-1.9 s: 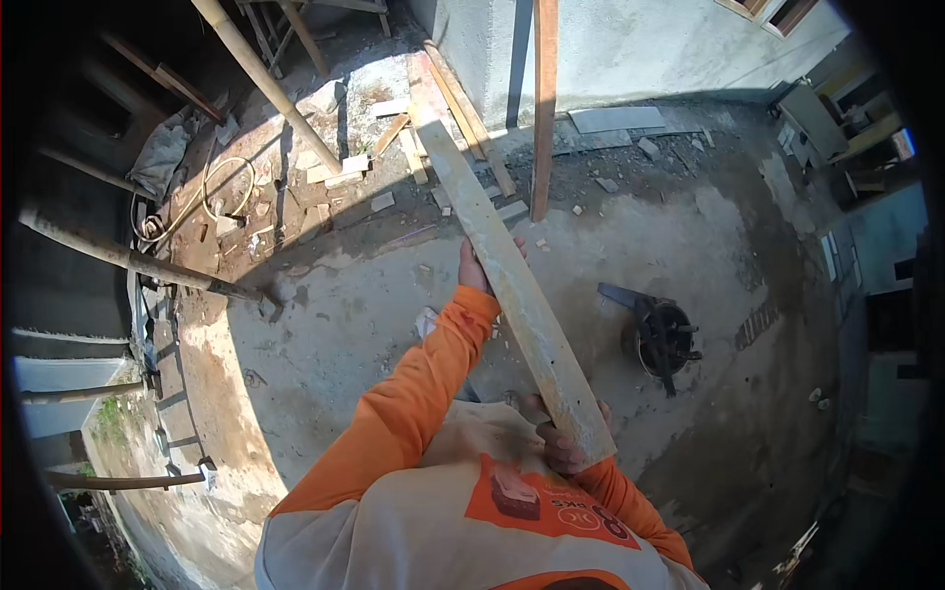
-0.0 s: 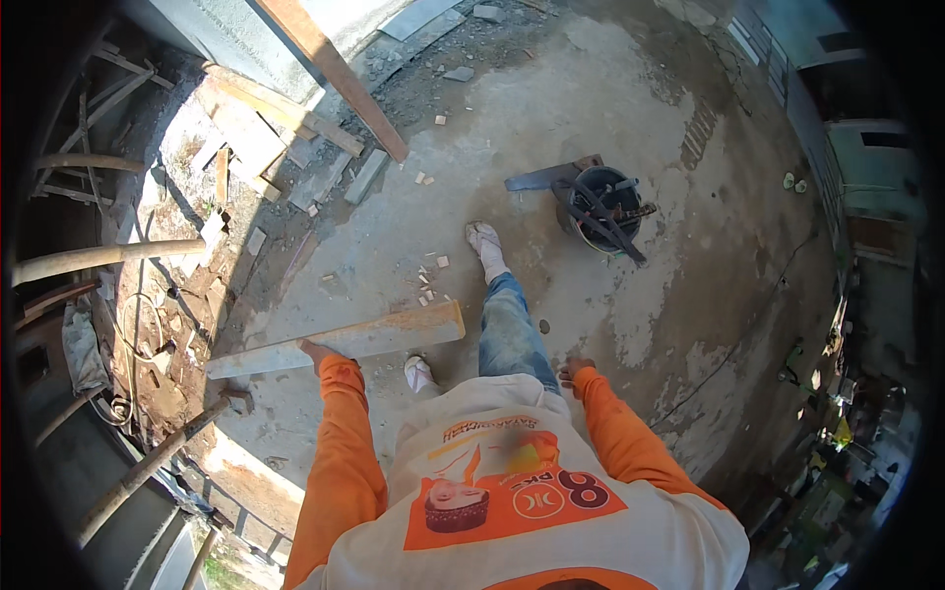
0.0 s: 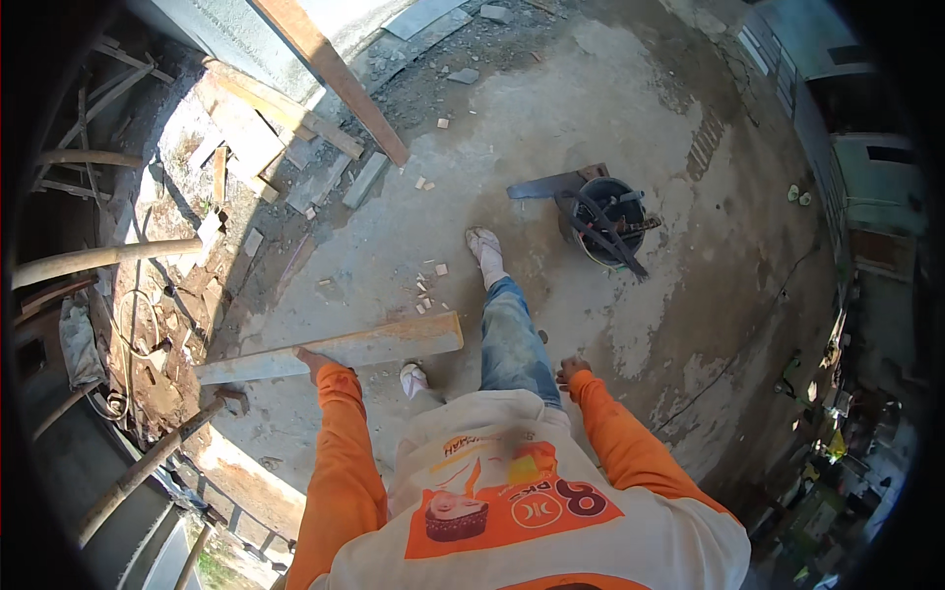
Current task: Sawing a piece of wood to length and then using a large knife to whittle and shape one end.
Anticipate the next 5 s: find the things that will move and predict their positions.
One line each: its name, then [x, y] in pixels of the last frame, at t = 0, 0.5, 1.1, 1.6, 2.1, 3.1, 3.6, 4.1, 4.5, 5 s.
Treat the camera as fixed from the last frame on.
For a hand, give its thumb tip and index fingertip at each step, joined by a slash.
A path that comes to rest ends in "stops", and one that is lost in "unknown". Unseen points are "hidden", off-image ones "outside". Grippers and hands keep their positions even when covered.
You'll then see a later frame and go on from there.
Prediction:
long wooden plank: [337, 351] [345, 267] [370, 256] [358, 268] [349, 272] [347, 280] stops
hand saw with wooden handle: [555, 184] [558, 186] [570, 187] [453, 183] [449, 183] [439, 185] [477, 167] [475, 174] [468, 177] [412, 199]
short flat gray block: [365, 180] [365, 180] [365, 180] [365, 180] [362, 186] [360, 269] stops
left hand: [295, 343]/[321, 351] [352, 259]/[345, 280] [365, 257]/[372, 259] [348, 269]/[356, 253] [350, 272]/[349, 278] [354, 287]/[353, 296] [358, 286]/[350, 298] [372, 293]/[358, 302] [361, 300]/[370, 292] [368, 293]/[374, 301]
right hand: [564, 361]/[561, 366] [526, 190]/[528, 182] [541, 196]/[536, 190] [420, 171]/[418, 165] [374, 186]/[350, 180] [422, 169]/[419, 159] [517, 174]/[534, 167] [534, 180]/[532, 184] [524, 173]/[519, 178] [476, 183]/[478, 189]

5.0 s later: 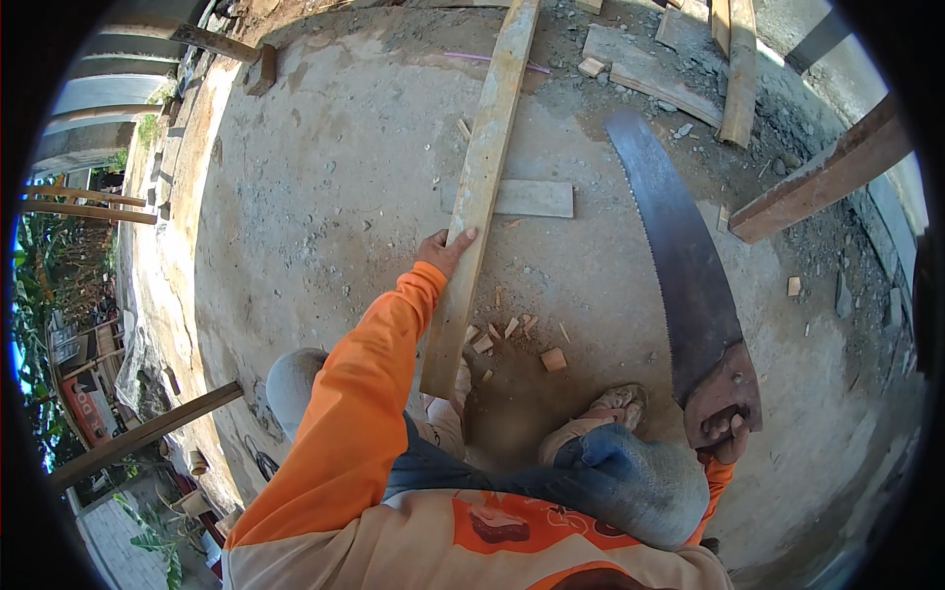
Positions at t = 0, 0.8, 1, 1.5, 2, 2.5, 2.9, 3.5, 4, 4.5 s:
long wooden plank: [480, 180] [492, 215] [500, 207] [494, 197] [505, 177] [513, 174] [520, 175] [525, 185] [523, 184] hidden
hand saw with wooden handle: [691, 280] [537, 220] [530, 234] [530, 225] [521, 221] [512, 223] [519, 208] [514, 222] [528, 279] [518, 287]
left hand: [473, 227]/[464, 238] [482, 238]/[482, 249] [492, 238]/[492, 246] [475, 215]/[473, 239] [482, 207]/[472, 228] [496, 210]/[483, 226] [491, 210]/[481, 226] [479, 201]/[486, 232] [476, 202]/[485, 232] unknown
right hand: [738, 417]/[726, 425] [595, 329]/[597, 288] [581, 340]/[583, 298] [580, 340]/[588, 277] [560, 343]/[577, 283] [565, 340]/[579, 273] [541, 347]/[567, 287] [510, 353]/[544, 292] [523, 432]/[533, 377] [531, 436]/[526, 366]

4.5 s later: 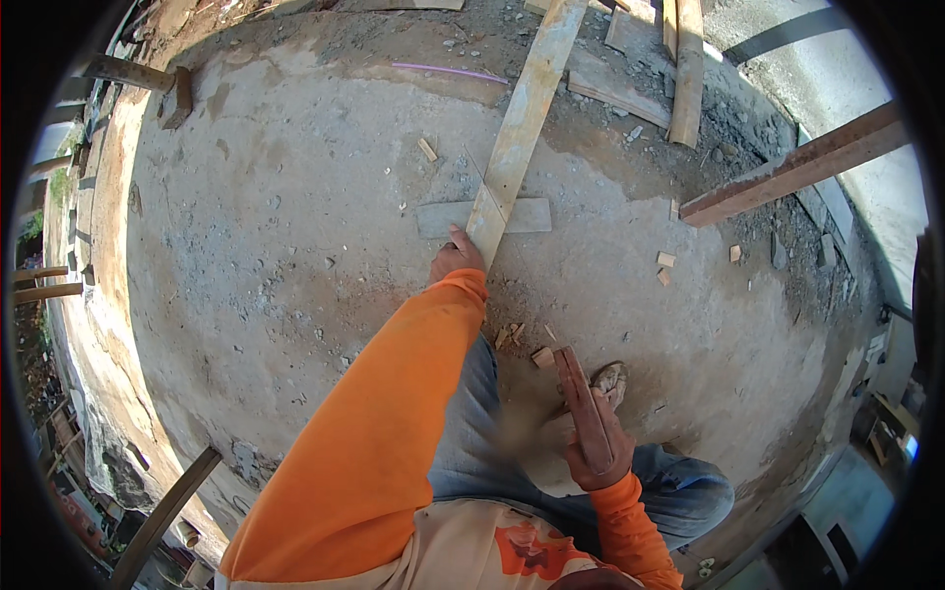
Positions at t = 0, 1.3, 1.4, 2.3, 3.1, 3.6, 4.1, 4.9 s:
long wooden plank: hidden [492, 192] [495, 190] [497, 201] [500, 195] [516, 194] [501, 213] [490, 198]
hand saw with wooden handle: [543, 317] [512, 222] [513, 223] [519, 244] [562, 299] [543, 284] [549, 278] [553, 317]
right hand: [586, 440]/[577, 389] [532, 351]/[555, 294] [527, 352]/[553, 294] [559, 351]/[553, 295] [585, 403]/[596, 350] [542, 354]/[543, 296] [574, 409]/[574, 371] [598, 441]/[590, 388]

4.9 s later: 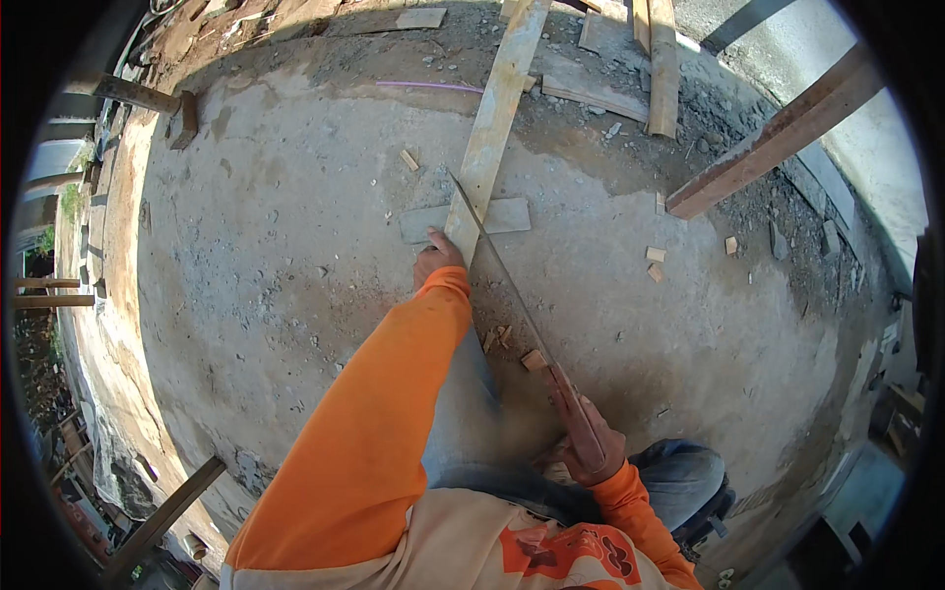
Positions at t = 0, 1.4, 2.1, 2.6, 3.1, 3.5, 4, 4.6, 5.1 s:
hand saw with wooden handle: [526, 310] [521, 290] [469, 183] [529, 311] [480, 219] [485, 220] [512, 284] [506, 267] [511, 281]
right hand: [582, 438]/[567, 380] [556, 389]/[549, 334] [518, 299]/[522, 242] [577, 420]/[560, 362] [531, 343]/[537, 287] [540, 334]/[534, 277] [579, 402]/[565, 351] [550, 368]/[540, 309] [553, 386]/[539, 323]

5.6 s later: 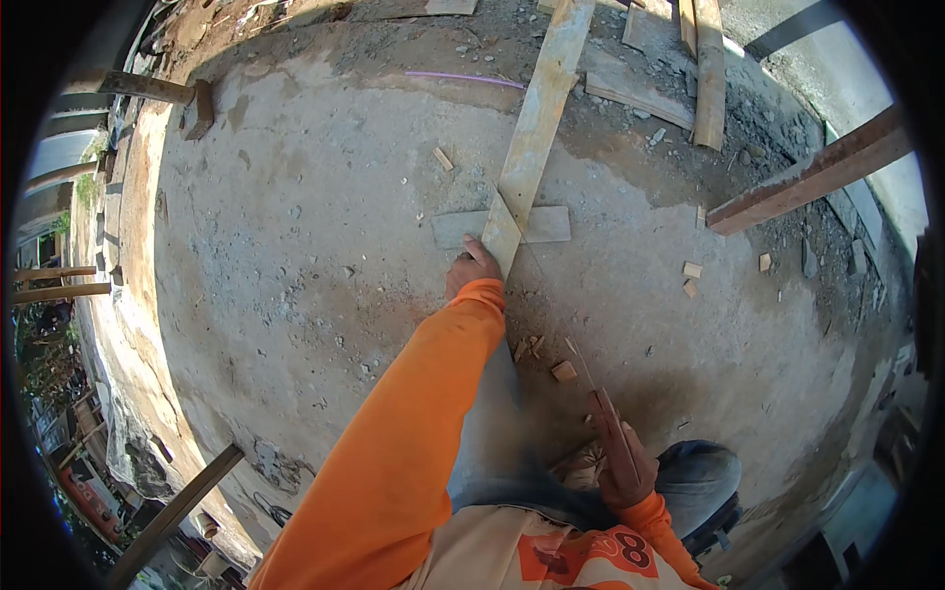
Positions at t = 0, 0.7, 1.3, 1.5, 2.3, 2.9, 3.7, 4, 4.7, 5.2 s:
hand saw with wooden handle: [567, 336] [518, 231] [554, 299] [514, 199] [572, 321] [539, 223] [555, 316] [537, 250] [558, 288] [544, 263]
right hand: [605, 433]/[597, 377] [576, 347]/[567, 285] [607, 414]/[588, 354] [565, 322]/[572, 266] [596, 380]/[593, 330] [573, 335]/[579, 282] [571, 385]/[583, 334] [567, 357]/[578, 304] [593, 393]/[593, 341] [596, 359]/[573, 302]

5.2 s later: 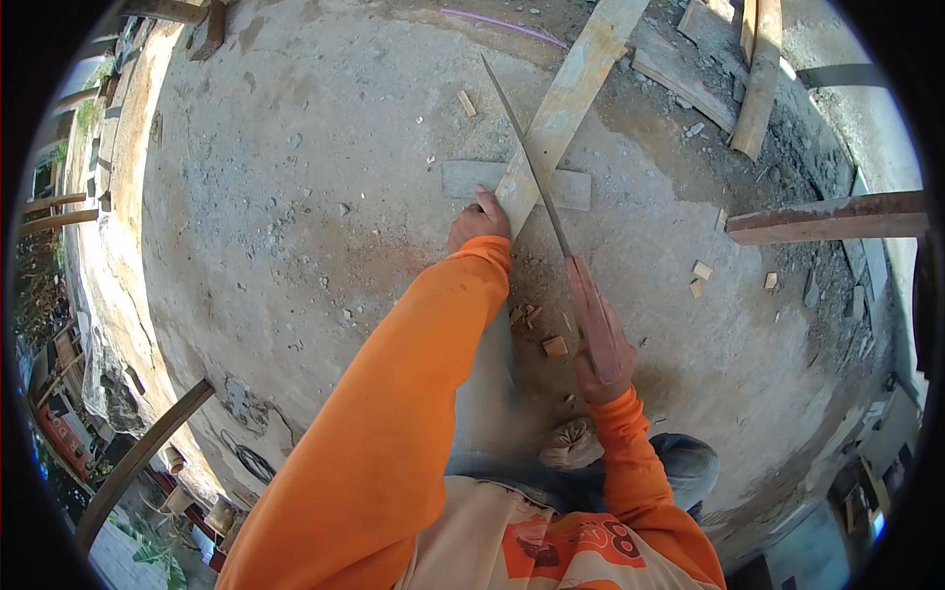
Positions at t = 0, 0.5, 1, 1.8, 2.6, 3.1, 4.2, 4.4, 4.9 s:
long wooden plank: [529, 174] [533, 172] [529, 169] [494, 168] [511, 158] [505, 173] [521, 175] [523, 165] [528, 172]
hand saw with wooden handle: [558, 232] [565, 289] [549, 207] [573, 306] [540, 169] [572, 298] [552, 218] [545, 210] [574, 296]
left hand: [479, 188]/[482, 214] [492, 187]/[494, 216] [483, 183]/[485, 212] [457, 175]/[454, 212] [468, 182]/[478, 216] [465, 182]/[465, 217] [496, 190]/[481, 202] [489, 182]/[480, 211] [490, 189]/[484, 216]
right hand: [596, 344]/[584, 281] [595, 413]/[593, 365] [580, 327]/[581, 269] [589, 377]/[591, 333] [543, 291]/[570, 226] [587, 426]/[607, 374] [565, 314]/[583, 266] [560, 310]/[585, 262] [585, 433]/[603, 379]

